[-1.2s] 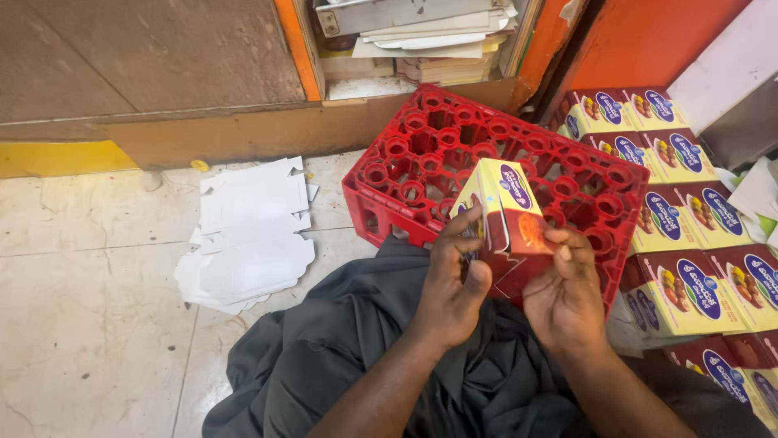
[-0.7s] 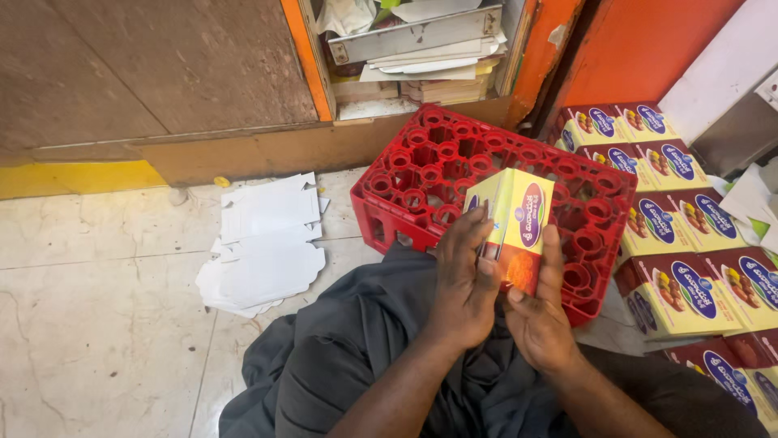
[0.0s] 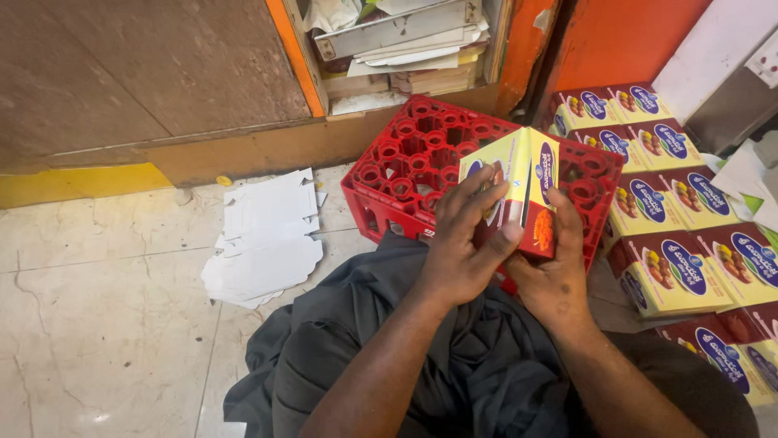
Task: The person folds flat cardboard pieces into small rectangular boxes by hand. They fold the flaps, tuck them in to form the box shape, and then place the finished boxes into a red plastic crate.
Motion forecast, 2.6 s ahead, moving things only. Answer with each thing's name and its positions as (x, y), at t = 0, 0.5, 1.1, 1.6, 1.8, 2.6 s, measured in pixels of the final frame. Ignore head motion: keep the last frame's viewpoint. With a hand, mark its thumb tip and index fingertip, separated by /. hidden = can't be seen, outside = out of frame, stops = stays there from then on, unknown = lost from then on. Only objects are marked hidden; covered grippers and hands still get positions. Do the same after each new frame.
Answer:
yellow and maroon cardboard sweet box: (511, 191) (528, 182) (526, 173) (519, 176) (506, 179) (507, 190)
left hand: (516, 231)/(504, 184) (548, 245)/(522, 187) (523, 235)/(503, 185) (529, 233)/(493, 196) (519, 210)/(489, 183) (497, 220)/(497, 213)
right hand: (504, 247)/(553, 193) (534, 233)/(588, 204) (543, 239)/(592, 193) (552, 233)/(568, 204) (528, 228)/(531, 215) (528, 231)/(544, 183)

